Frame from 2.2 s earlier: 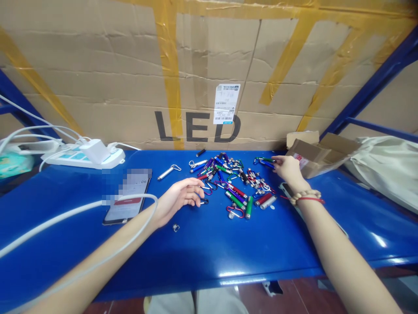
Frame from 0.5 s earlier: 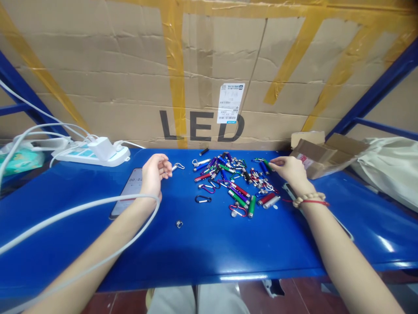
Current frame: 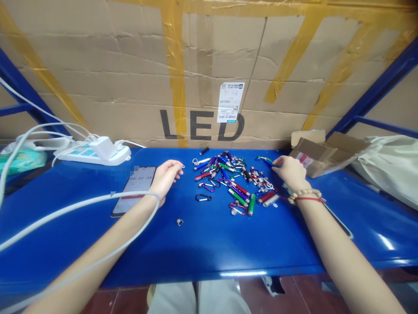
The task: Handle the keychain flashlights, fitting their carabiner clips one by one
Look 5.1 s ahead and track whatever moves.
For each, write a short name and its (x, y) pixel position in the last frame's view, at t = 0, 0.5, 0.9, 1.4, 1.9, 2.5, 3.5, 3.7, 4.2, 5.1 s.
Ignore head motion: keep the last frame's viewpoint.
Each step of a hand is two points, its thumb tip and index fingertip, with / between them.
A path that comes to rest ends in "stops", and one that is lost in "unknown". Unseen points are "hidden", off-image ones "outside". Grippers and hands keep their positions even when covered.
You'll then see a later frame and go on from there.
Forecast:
silver keychain flashlight with carabiner: (172, 168) (172, 168) (172, 168) (175, 167) (186, 167) (208, 171) (204, 179) stops
left hand: (182, 166)/(184, 167) (203, 187)/(208, 185) (203, 187)/(205, 185) (175, 176)/(179, 167) (183, 166)/(189, 167) (204, 174)/(208, 167) (207, 180)/(208, 180) stops
right hand: (273, 168)/(272, 165) (271, 162)/(267, 160) (258, 158)/(254, 156) (250, 160)/(245, 159) (237, 166)/(233, 165) (219, 172)/(211, 166) (213, 188)/(205, 180) (214, 188)/(205, 183) (214, 186)/(208, 183) (210, 189)/(210, 194)

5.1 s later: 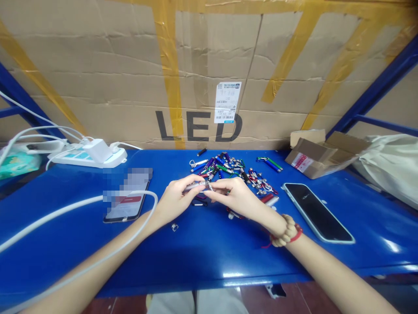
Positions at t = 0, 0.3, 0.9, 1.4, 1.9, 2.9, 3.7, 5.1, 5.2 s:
silver keychain flashlight with carabiner: (199, 185) (199, 183) (202, 185) (202, 186) (199, 183) (175, 165) (157, 150) (199, 178) (198, 179)
left hand: (203, 185)/(205, 184) (204, 186)/(205, 183) (204, 187)/(207, 182) (203, 189)/(208, 184) (202, 185)/(205, 181) (183, 163)/(182, 166) (165, 149)/(165, 150) (202, 178)/(205, 179) (204, 180)/(207, 181)
right hand: (205, 193)/(206, 198) (209, 183)/(205, 174) (209, 190)/(209, 191) (209, 191)/(217, 201) (209, 187)/(205, 188) (234, 161)/(230, 160) (268, 166)/(269, 161) (216, 182)/(210, 177) (208, 190)/(203, 180)

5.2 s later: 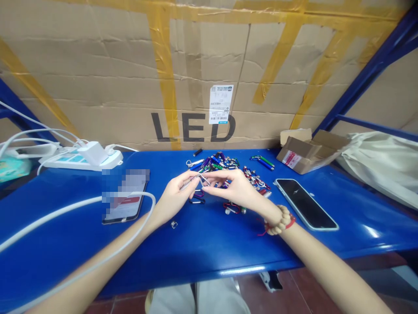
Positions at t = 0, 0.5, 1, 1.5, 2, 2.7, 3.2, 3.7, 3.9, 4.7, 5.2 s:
silver keychain flashlight with carabiner: (196, 177) (199, 180) (197, 182) (194, 186) (196, 187) (196, 186) (202, 181) (203, 185) (207, 189) stops
left hand: (201, 178)/(204, 179) (205, 182)/(207, 185) (203, 181)/(207, 179) (202, 182)/(207, 182) (203, 185)/(208, 184) (202, 186)/(204, 184) (206, 184)/(211, 191) (209, 187)/(210, 202) stops
right hand: (205, 187)/(200, 178) (212, 173)/(209, 170) (206, 185)/(203, 179) (207, 188)/(202, 183) (206, 188)/(212, 198) (205, 187)/(204, 190) (205, 181)/(199, 172) (202, 189)/(196, 179) (204, 187)/(198, 176) stops

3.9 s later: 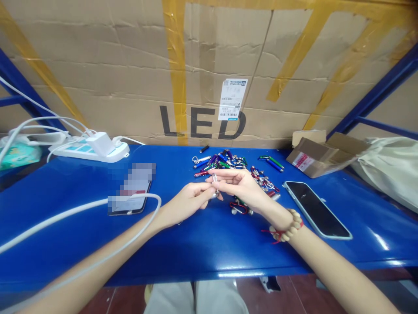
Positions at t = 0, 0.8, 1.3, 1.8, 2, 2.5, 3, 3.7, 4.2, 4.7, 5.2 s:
silver keychain flashlight with carabiner: (215, 188) (216, 188) (216, 189) (202, 182) (205, 186) (199, 179) (199, 179) (203, 184) (201, 176) stops
left hand: (218, 187)/(217, 202) (219, 188)/(216, 204) (219, 187)/(216, 202) (213, 180)/(214, 182) (211, 187)/(213, 187) (211, 177)/(210, 178) (210, 176)/(212, 177) (213, 182)/(217, 185) (205, 176)/(208, 172) (203, 178)/(209, 173) (204, 179)/(208, 176)
right hand: (213, 185)/(206, 173) (213, 186)/(206, 175) (214, 187)/(206, 173) (215, 184)/(209, 175) (213, 189)/(210, 187) (220, 173)/(215, 175) (214, 181)/(209, 174) (218, 173)/(216, 176) (220, 175)/(209, 172) (215, 182)/(210, 174) (217, 177)/(209, 170)

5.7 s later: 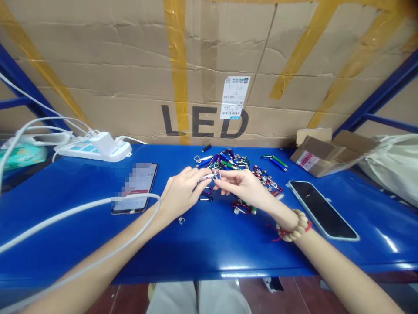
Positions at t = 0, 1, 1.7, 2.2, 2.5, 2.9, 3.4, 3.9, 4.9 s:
silver keychain flashlight with carabiner: (208, 177) (204, 178) (208, 181) (211, 180) (211, 181) (213, 180) (214, 180) (206, 185) (207, 179)
left hand: (208, 178)/(210, 174) (206, 179)/(206, 175) (208, 182)/(211, 177) (210, 183)/(215, 176) (208, 183)/(214, 176) (208, 183)/(215, 177) (209, 185)/(215, 177) (210, 185)/(207, 186) (221, 185)/(213, 177)
right hand: (214, 182)/(207, 172) (214, 183)/(208, 170) (214, 187)/(203, 178) (216, 188)/(206, 175) (214, 184)/(206, 175) (215, 183)/(206, 175) (215, 182)/(207, 174) (217, 178)/(212, 169) (220, 175)/(210, 168)

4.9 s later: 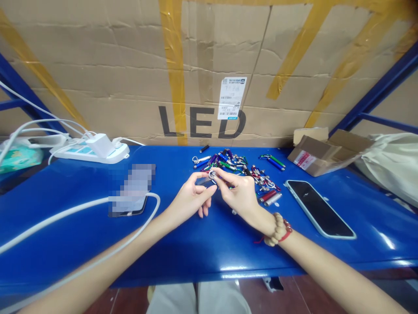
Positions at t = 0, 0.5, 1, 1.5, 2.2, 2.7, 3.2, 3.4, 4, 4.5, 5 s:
silver keychain flashlight with carabiner: (205, 180) (209, 180) (210, 180) (210, 186) (212, 180) (201, 190) (208, 196) (210, 186) (209, 175) (208, 177) (208, 181)
left hand: (219, 185)/(211, 178) (211, 185)/(212, 191) (212, 180)/(212, 190) (217, 187)/(218, 196) (212, 180)/(210, 194) (209, 180)/(210, 196) (219, 184)/(207, 202) (217, 180)/(209, 199) (213, 177)/(213, 188) (210, 175)/(209, 186) (210, 176)/(208, 187)
right hand: (217, 176)/(208, 169) (217, 177)/(207, 169) (219, 176)/(210, 168) (216, 179)/(209, 169) (213, 178)/(209, 170) (221, 178)/(209, 171) (220, 182)/(205, 174) (216, 178)/(205, 173) (216, 174)/(210, 168) (213, 180)/(206, 173) (212, 181)/(200, 174)

